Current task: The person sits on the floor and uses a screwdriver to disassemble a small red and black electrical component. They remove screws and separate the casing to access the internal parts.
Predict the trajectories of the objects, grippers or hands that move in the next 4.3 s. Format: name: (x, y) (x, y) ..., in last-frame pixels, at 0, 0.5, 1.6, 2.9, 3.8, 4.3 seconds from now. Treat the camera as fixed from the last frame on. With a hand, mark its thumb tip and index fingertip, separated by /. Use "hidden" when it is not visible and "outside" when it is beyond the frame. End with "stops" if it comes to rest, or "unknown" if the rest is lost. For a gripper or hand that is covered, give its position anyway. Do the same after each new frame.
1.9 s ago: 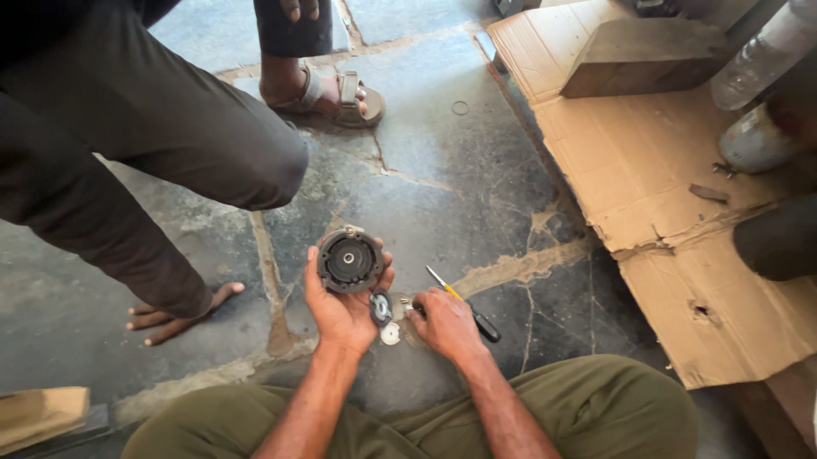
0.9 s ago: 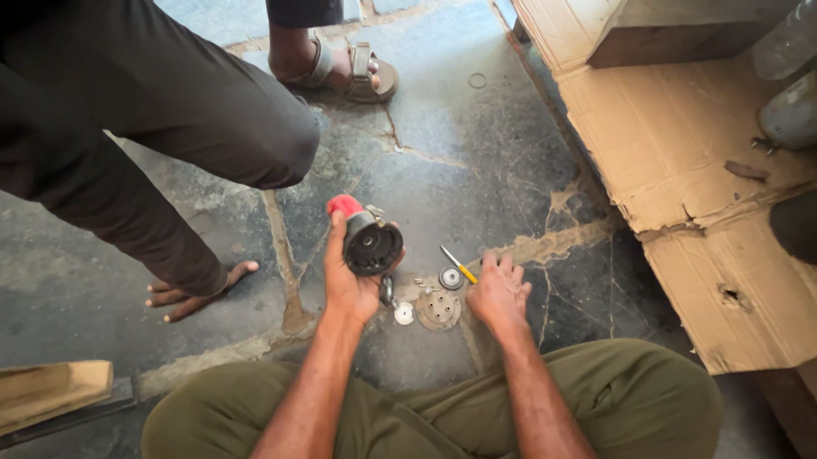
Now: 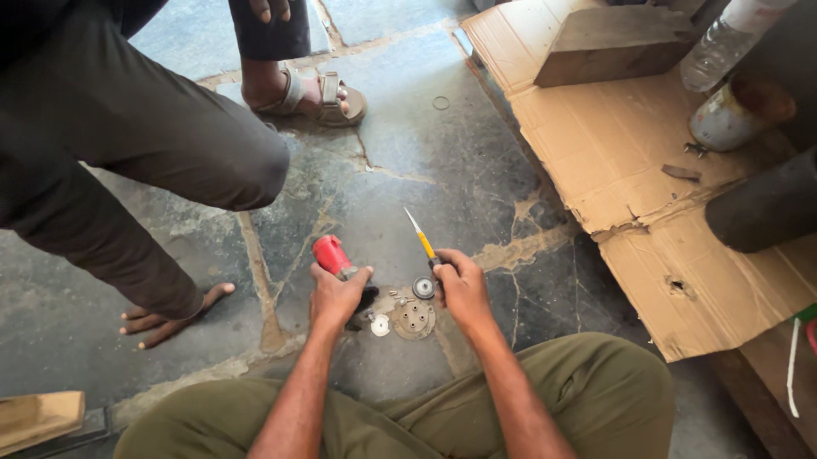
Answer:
red motor body with metal flange: (333, 258) (317, 257) (317, 257) (317, 257) (309, 233) (310, 225)
round black casing: (364, 295) (317, 302) (317, 302) (317, 302) (335, 272) (336, 265)
yellow and black screwdriver: (429, 250) (398, 281) (441, 255) (412, 263) (378, 287) (396, 284)
left hand: (368, 271)/(318, 267) (383, 255)/(396, 254) (409, 268)/(410, 255) (377, 266)/(354, 235) (315, 239)/(325, 242) (296, 226)/(323, 227)
right hand: (439, 267)/(432, 255) (415, 285)/(396, 274) (441, 264)/(438, 243) (420, 281)/(428, 262) (388, 305)/(386, 286) (407, 295)/(405, 283)

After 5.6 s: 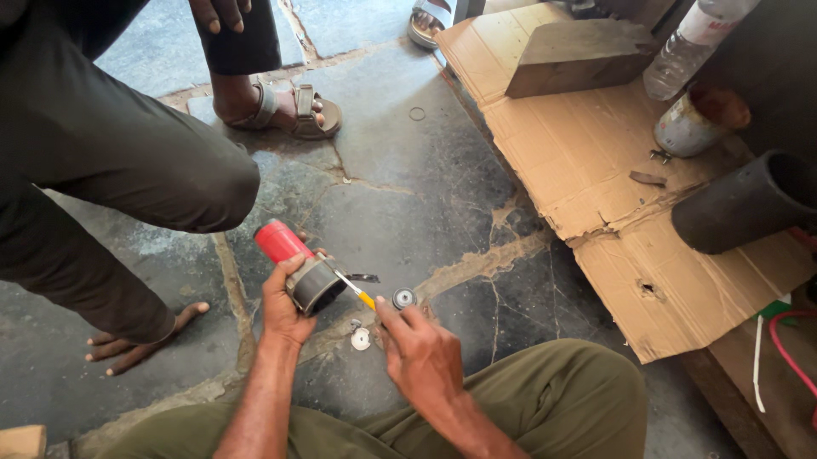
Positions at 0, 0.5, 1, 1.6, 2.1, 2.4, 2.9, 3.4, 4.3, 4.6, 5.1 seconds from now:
red motor body with metal flange: (282, 244) (286, 250) (273, 260) (274, 259) (282, 255) (281, 252) (290, 252) (295, 258) (287, 278) stops
round black casing: (315, 284) (324, 286) (318, 284) (319, 283) (325, 283) (324, 281) (333, 272) (318, 273) (334, 280) (332, 283) (336, 288)
yellow and black screwdriver: (370, 302) (381, 303) (375, 284) (380, 278) (386, 281) (386, 280) (389, 275) (369, 304) (366, 308) (363, 315) (361, 324)
left hand: (296, 257)/(300, 237) (299, 258)/(310, 250) (288, 258)/(299, 257) (288, 258)/(299, 257) (295, 251)/(308, 252) (290, 250)/(309, 249) (300, 252)/(314, 249) (284, 249)/(320, 254) (305, 251)/(327, 265) (307, 254)/(303, 274) (315, 259)/(287, 285)
right hand: (381, 334)/(381, 301) (391, 321)/(392, 296) (402, 294)/(401, 288) (409, 292)/(410, 271) (416, 288)/(413, 276) (412, 287)/(412, 275) (419, 283)/(417, 267) (391, 306)/(395, 295) (387, 304)/(391, 310) (387, 318)/(385, 316) (376, 340)/(373, 323)

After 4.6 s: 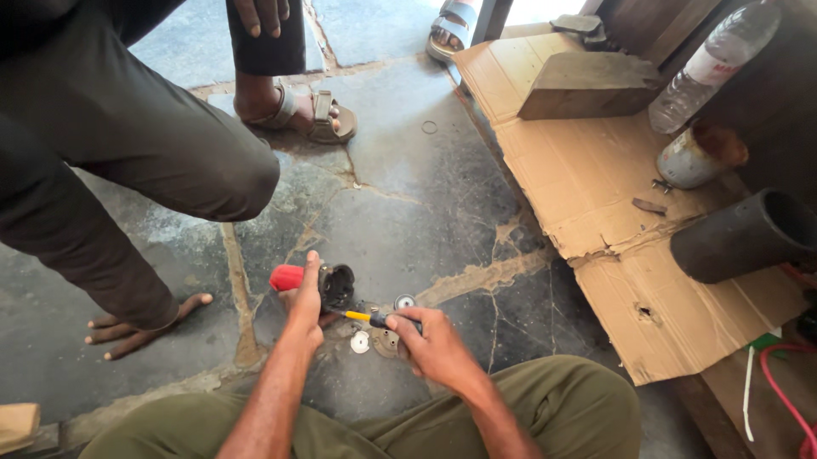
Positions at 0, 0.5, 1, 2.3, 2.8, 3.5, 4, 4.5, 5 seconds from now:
round black casing: (336, 286) (339, 292) (344, 302) (340, 296) (335, 282) stops
yellow and black screwdriver: (368, 319) (364, 328) (353, 339) (356, 341) (369, 311) (373, 314) (364, 318) stops
left hand: (314, 255)/(307, 275) (322, 261)/(290, 285) (335, 268)/(277, 282) (329, 267)/(292, 283) (315, 257)/(333, 268) (321, 258)/(336, 270) (316, 257)/(338, 273) stops
right hand: (391, 323)/(388, 322) (378, 344)/(375, 328) (372, 363)/(363, 336) (362, 349)/(368, 331) (393, 320)/(392, 308) (397, 316)/(397, 302) (384, 325)/(389, 307) stops

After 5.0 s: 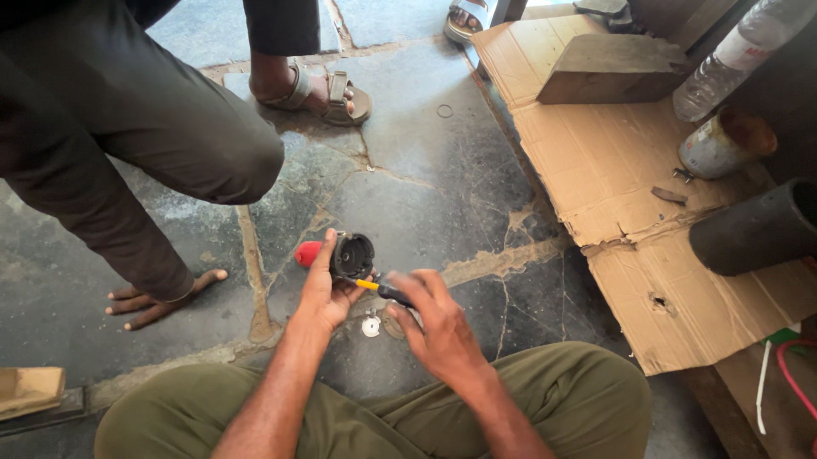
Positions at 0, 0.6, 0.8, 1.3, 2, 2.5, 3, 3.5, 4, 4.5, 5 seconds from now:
red motor body with metal flange: (309, 254) (308, 251) (311, 242) (312, 244) (313, 244) (312, 241) (318, 242) (321, 238) (311, 228) (312, 226) (301, 216)
round black casing: (352, 256) (351, 258) (354, 254) (350, 253) (349, 255) (346, 254) (354, 252) (356, 264) (351, 255) (355, 253) (334, 244)
yellow and black screwdriver: (377, 287) (376, 286) (374, 284) (366, 288) (370, 289) (366, 292) (371, 284) (401, 266) (395, 266) (407, 260) (409, 260)
left hand: (329, 236)/(354, 248) (327, 242)/(352, 251) (332, 231)/(351, 240) (324, 231)/(350, 241) (326, 233)/(349, 238) (324, 231)/(347, 237) (331, 232)/(351, 238) (344, 242)/(351, 245) (343, 243)/(345, 239) (349, 246)/(346, 239) (306, 236)/(335, 224)
right hand: (397, 304)/(399, 283) (399, 305)/(404, 285) (395, 297)/(397, 275) (384, 311)/(387, 284) (384, 311)/(390, 280) (378, 318)/(381, 286) (384, 312)/(388, 285) (413, 288)/(423, 271) (419, 279)/(420, 278) (443, 265)/(434, 260) (434, 281)/(436, 267)

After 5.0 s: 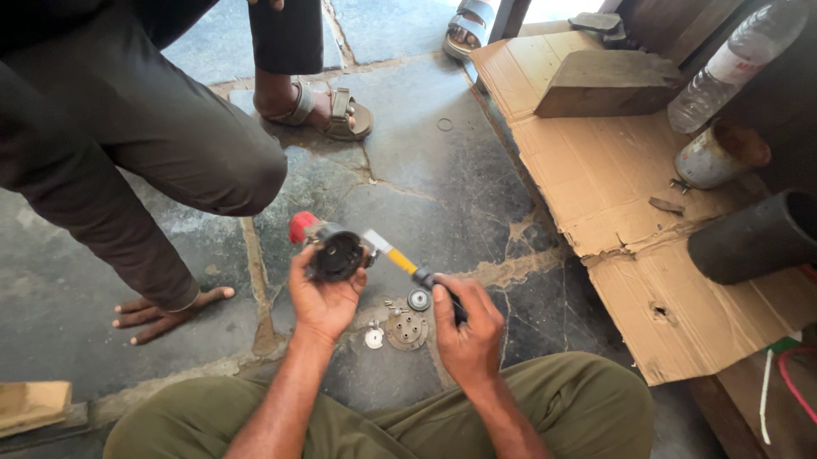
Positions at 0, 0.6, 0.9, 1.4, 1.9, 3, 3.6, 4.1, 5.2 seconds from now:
red motor body with metal flange: (304, 228) (322, 212) (315, 210) (301, 215) (316, 239) (308, 256) (316, 266) (334, 269) (344, 261)
round black casing: (337, 255) (327, 254) (336, 254) (337, 254) (352, 266) (344, 273) (358, 282) (391, 322) (436, 277)
yellow and black screwdriver: (412, 270) (441, 284) (447, 287) (437, 274) (427, 276) (405, 283) (429, 278) (436, 302) (436, 302)
left hand: (309, 248)/(337, 236) (285, 252)/(339, 231) (291, 260)/(339, 231) (298, 260)/(336, 230) (326, 253)/(354, 251) (323, 255)/(342, 257) (366, 268)/(357, 280) (391, 294)/(384, 308) (361, 255)/(300, 233)
right hand: (437, 291)/(439, 278) (403, 318)/(413, 302) (395, 324)/(409, 305) (416, 312)/(420, 285) (430, 285)/(429, 277) (429, 284)/(429, 281) (446, 286)/(457, 272) (387, 340)/(402, 274) (431, 263)/(449, 264)

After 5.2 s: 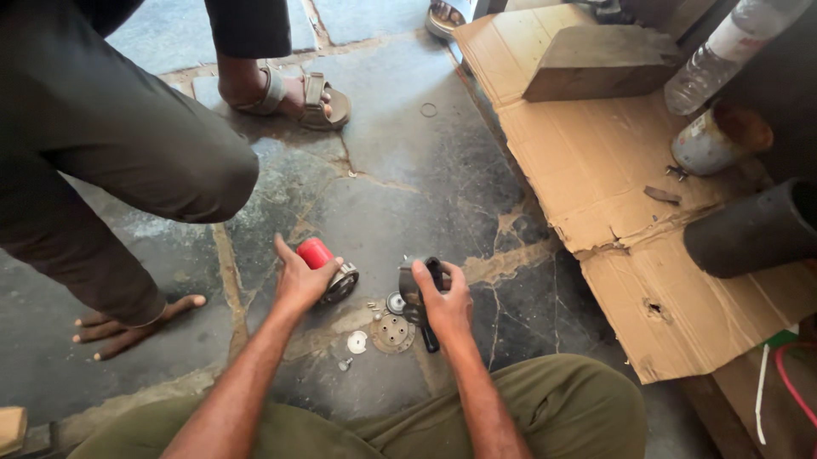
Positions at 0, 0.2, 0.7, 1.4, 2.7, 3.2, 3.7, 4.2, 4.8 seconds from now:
red motor body with metal flange: (323, 265) (324, 264) (318, 302) (291, 274) (268, 270) (289, 266) (289, 269) (297, 273) (300, 275)
round black casing: (419, 286) (401, 301) (381, 317) (365, 320) stops
yellow and black screwdriver: (428, 335) (428, 335) (428, 335) (405, 301) (235, 364) (312, 353) (298, 367) (321, 349) (323, 376)
left hand: (341, 259)/(273, 237) (336, 261)/(287, 261) (298, 285)/(320, 280) (273, 259)/(293, 257) (247, 255)/(269, 250) (298, 260)/(301, 260) (302, 263)/(298, 262) (309, 268)/(302, 265) (313, 266)/(314, 270)
right hand: (414, 268)/(435, 265) (380, 294)/(410, 282) (357, 332)/(396, 288) (424, 331)/(433, 307) (324, 376)/(319, 333) (365, 355)/(348, 339) (345, 359)/(345, 324) (352, 368)/(344, 331) (356, 366)/(338, 338)

